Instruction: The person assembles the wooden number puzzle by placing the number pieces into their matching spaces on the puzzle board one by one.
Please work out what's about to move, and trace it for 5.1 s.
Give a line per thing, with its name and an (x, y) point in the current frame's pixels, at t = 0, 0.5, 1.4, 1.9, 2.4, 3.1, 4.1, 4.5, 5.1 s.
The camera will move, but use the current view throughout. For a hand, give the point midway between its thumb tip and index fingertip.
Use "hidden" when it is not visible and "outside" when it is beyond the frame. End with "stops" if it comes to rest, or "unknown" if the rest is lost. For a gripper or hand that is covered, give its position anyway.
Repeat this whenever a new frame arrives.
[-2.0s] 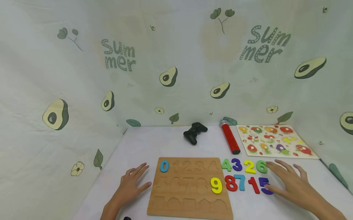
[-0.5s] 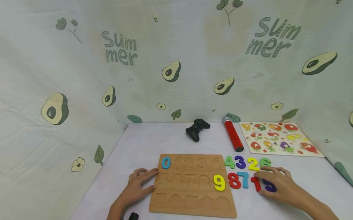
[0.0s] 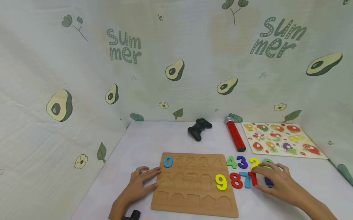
red number 1 puzzle piece: (253, 178) (246, 174) (229, 171) (223, 169) (216, 168) (207, 167) (196, 166) (192, 165) (187, 164)
right hand: (257, 185) (248, 180) (231, 176) (224, 174) (218, 172) (209, 171) (197, 170) (192, 169) (188, 167)

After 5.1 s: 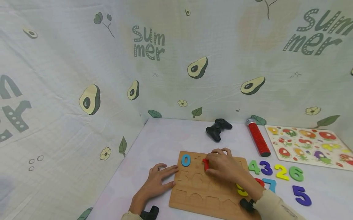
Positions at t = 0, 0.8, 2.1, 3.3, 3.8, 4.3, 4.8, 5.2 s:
red number 1 puzzle piece: (206, 165) (201, 163) (198, 163) stops
right hand: (207, 168) (203, 166) (200, 165) (228, 170) (241, 170) (253, 172) (262, 173) (270, 174)

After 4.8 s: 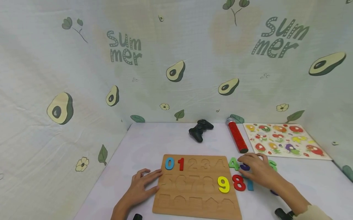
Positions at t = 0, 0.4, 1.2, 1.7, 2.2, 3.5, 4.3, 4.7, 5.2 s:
yellow number 2 puzzle piece: (257, 166) (257, 166) (259, 167) (259, 166) (257, 166) (241, 166) (231, 166) (226, 166) (222, 166)
right hand: (240, 169) (247, 169) (257, 171) (259, 171) (257, 171) (241, 170) (231, 171) (226, 172) (221, 172)

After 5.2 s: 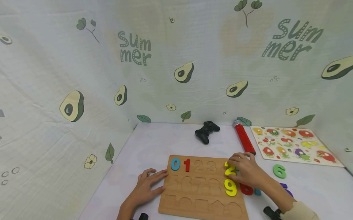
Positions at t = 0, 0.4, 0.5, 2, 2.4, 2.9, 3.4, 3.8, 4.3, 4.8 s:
yellow number 2 puzzle piece: (230, 169) (227, 169) (225, 169) (211, 167) (208, 167) (204, 167) (201, 166) stops
right hand: (229, 175) (226, 175) (225, 174) (210, 172) (207, 172) (204, 170) (201, 170) (200, 170) (199, 171) (202, 169)

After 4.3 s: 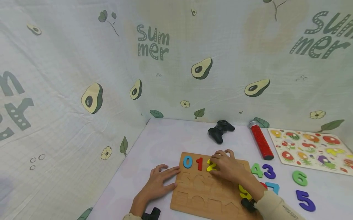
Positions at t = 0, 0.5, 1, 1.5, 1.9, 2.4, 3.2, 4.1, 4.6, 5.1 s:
right hand: (212, 170) (216, 170) (227, 172) (238, 174) (244, 174) (253, 175) (264, 174) (270, 176) stops

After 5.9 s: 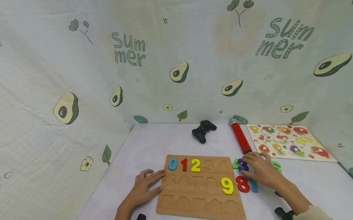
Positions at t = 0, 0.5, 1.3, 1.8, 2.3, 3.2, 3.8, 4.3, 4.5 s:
purple number 3 puzzle piece: (243, 164) (241, 164) (236, 164) (233, 163) (231, 164) (226, 164) (222, 164) (219, 165) (218, 165)
right hand: (244, 170) (242, 169) (236, 169) (234, 169) (231, 169) (226, 169) (222, 169) (219, 169) (218, 169)

